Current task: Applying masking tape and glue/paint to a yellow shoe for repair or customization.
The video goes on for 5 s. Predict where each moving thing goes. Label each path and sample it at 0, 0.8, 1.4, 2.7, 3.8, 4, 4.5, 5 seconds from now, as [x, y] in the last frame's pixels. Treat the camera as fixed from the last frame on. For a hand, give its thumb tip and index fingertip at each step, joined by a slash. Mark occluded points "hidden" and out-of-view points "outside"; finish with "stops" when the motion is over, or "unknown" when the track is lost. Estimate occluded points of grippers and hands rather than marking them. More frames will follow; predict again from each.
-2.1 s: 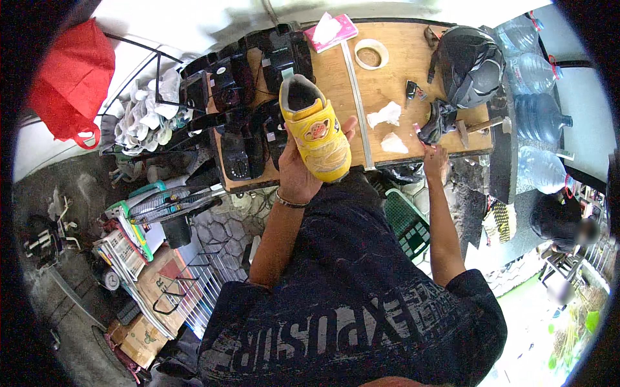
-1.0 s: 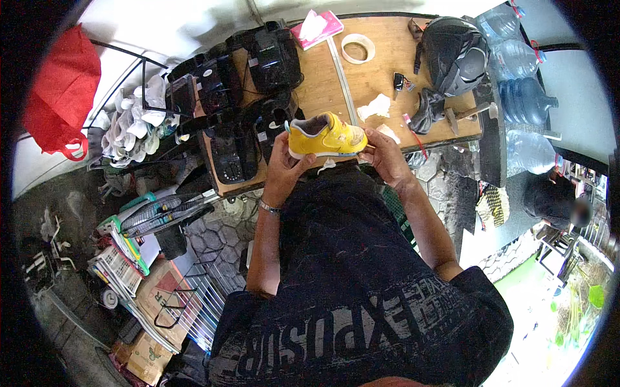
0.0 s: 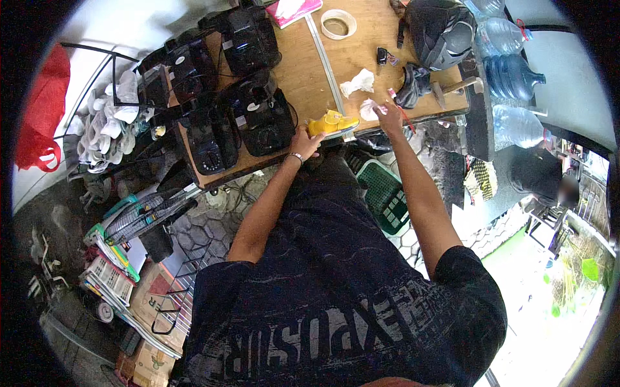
white tissue sheet: [369, 110] [326, 122] [319, 124] [337, 127] [382, 113] [350, 119] [324, 123] [326, 128]
left hand: [325, 133]/[313, 134] [323, 131]/[324, 130] [319, 132]/[316, 130] [330, 124]/[333, 126] [375, 114]/[369, 107] [344, 117]/[342, 117] [312, 128]/[311, 130] [316, 126]/[314, 130]
right hand: [372, 107]/[381, 105] [331, 118]/[333, 120] [330, 124]/[329, 119] [337, 130]/[334, 128] [383, 115]/[377, 117] [356, 119]/[352, 122] [334, 122]/[337, 124] [336, 126]/[338, 131]

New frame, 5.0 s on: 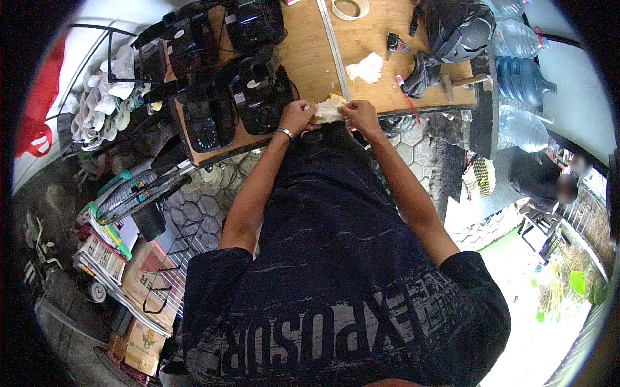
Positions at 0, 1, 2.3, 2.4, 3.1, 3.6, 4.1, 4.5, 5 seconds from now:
red toothbrush: [409, 99] [409, 99] [393, 62] [382, 27] [346, 79] [355, 107] [374, 109] [356, 121] [341, 120]
left hand: [318, 107]/[316, 111] [311, 106]/[306, 99] [327, 120]/[330, 109] [327, 121]/[331, 110] [325, 126]/[332, 108] [322, 129]/[331, 109] [321, 131]/[331, 109] [310, 144]/[325, 125] [302, 158]/[307, 145]
right hand: [339, 109]/[341, 113] [341, 105]/[347, 103] [397, 75]/[399, 73] [386, 39]/[389, 34] [362, 88]/[361, 81] [367, 111]/[367, 109] [381, 119]/[382, 115] [366, 130]/[365, 121] [359, 127]/[355, 118]

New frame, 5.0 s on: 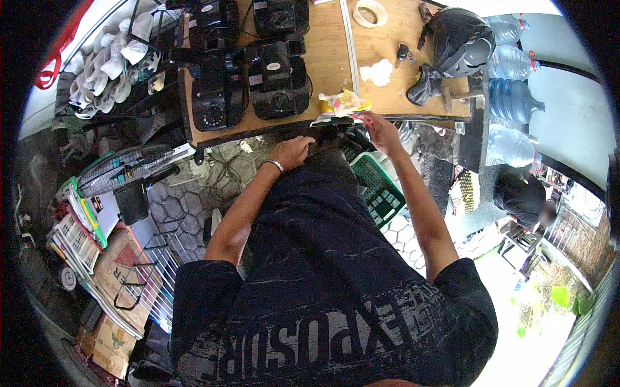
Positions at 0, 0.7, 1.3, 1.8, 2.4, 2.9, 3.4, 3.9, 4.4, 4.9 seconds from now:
red toothbrush: [353, 114] [351, 128] [346, 88] [349, 85] [360, 101] [364, 105] [349, 97] [363, 105] [348, 107] [381, 109]
left hand: [307, 149]/[314, 138] [319, 136]/[325, 115] [314, 130]/[315, 119] [324, 100]/[326, 88] [318, 108]/[317, 97] [318, 122]/[318, 108] [313, 108]/[310, 106] [326, 103]/[321, 101] [301, 128]/[302, 124] [236, 183]/[236, 188]
right hand: [368, 123]/[365, 114] [369, 135]/[362, 128] [362, 98]/[358, 89] [364, 93]/[362, 91] [372, 112]/[371, 106] [375, 118]/[374, 113] [359, 107]/[359, 102] [373, 119]/[374, 115] [358, 116]/[358, 111] [389, 117]/[387, 114]

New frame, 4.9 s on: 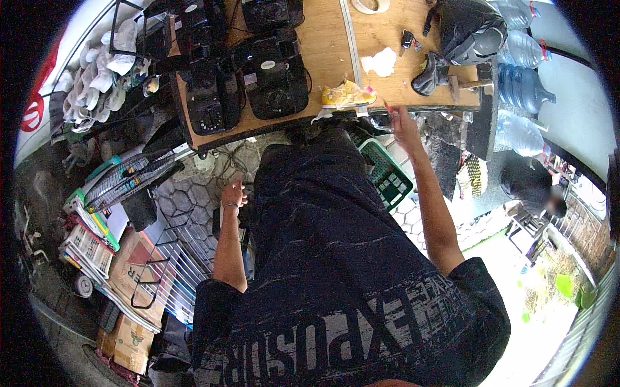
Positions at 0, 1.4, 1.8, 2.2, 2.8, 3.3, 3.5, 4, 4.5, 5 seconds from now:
red toothbrush: [385, 104] [367, 115] [378, 101] [400, 97] stops
white tissue piece: hidden hidden hidden hidden hidden hidden hidden [381, 67] [381, 70] [355, 121]
torn white tissue strip: [321, 115] [321, 115] [321, 115] [323, 113] [337, 108] [317, 116] [256, 167] [244, 186] hidden hidden
left hand: [241, 179]/[241, 183] [253, 166]/[256, 166] [269, 140]/[269, 137] [314, 128]/[315, 116] [328, 120]/[325, 118] [301, 119]/[303, 114] [257, 159]/[257, 157] [247, 184]/[248, 178] [287, 112]/[287, 105] [351, 116]/[353, 120]
right hand: [393, 111]/[391, 108] [383, 123]/[378, 113] [393, 108]/[390, 102] [404, 104]/[407, 100] [353, 108]/[350, 98] [335, 105]/[333, 104] [366, 91]/[363, 91] [382, 75]/[387, 71] [381, 81]/[384, 78] [353, 132]/[355, 117]

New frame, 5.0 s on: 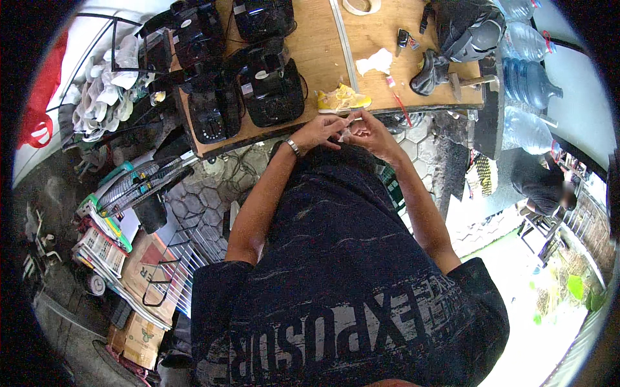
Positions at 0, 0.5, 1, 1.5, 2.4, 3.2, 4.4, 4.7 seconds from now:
red toothbrush: [398, 100] [398, 100] [398, 100] [398, 100] [398, 100] [388, 17] [353, 109] [366, 113]
white tissue piece: [348, 127] [345, 142] [336, 135] [330, 117] [334, 100] stops
left hand: [344, 121]/[348, 124] [343, 134]/[348, 138] [329, 127]/[333, 129] [322, 115]/[324, 114] [321, 103]/[317, 96] [295, 127]/[296, 123] [258, 153]/[263, 154] [266, 167]/[267, 170]
right hand: [346, 138]/[348, 122] [349, 146]/[349, 130] [345, 137]/[344, 127] [339, 117]/[343, 116] [353, 99]/[366, 94] [395, 31]/[396, 31] [368, 116]/[370, 118] [378, 123]/[382, 124]

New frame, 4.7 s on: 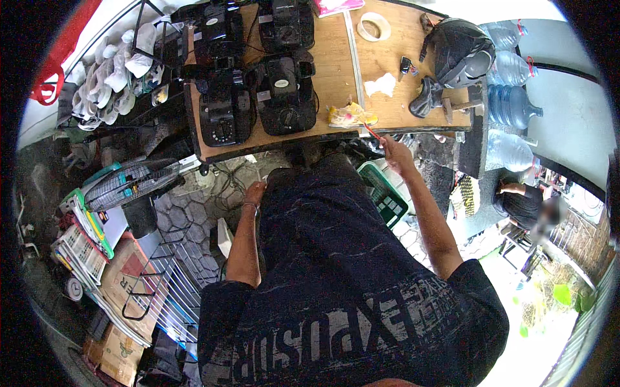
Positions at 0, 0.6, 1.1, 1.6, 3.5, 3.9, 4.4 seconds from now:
small yellow shoe: [352, 117] [352, 117] [352, 117] [352, 117] [356, 122] [349, 107] [331, 106]
red toothbrush: [371, 131] [371, 131] [365, 134] [397, 111] [403, 105] stops
left hand: [265, 181]/[264, 184] [264, 192]/[265, 193] [262, 187]/[265, 187] [289, 158]/[290, 157] [357, 136]/[351, 128] [351, 119]/[344, 113] [333, 109]/[310, 107]
right hand: [383, 140]/[385, 142] [381, 142]/[385, 143] [383, 144]/[387, 141] [403, 126]/[405, 125] [366, 123]/[362, 127] [366, 122]/[360, 124] [356, 116]/[350, 122]

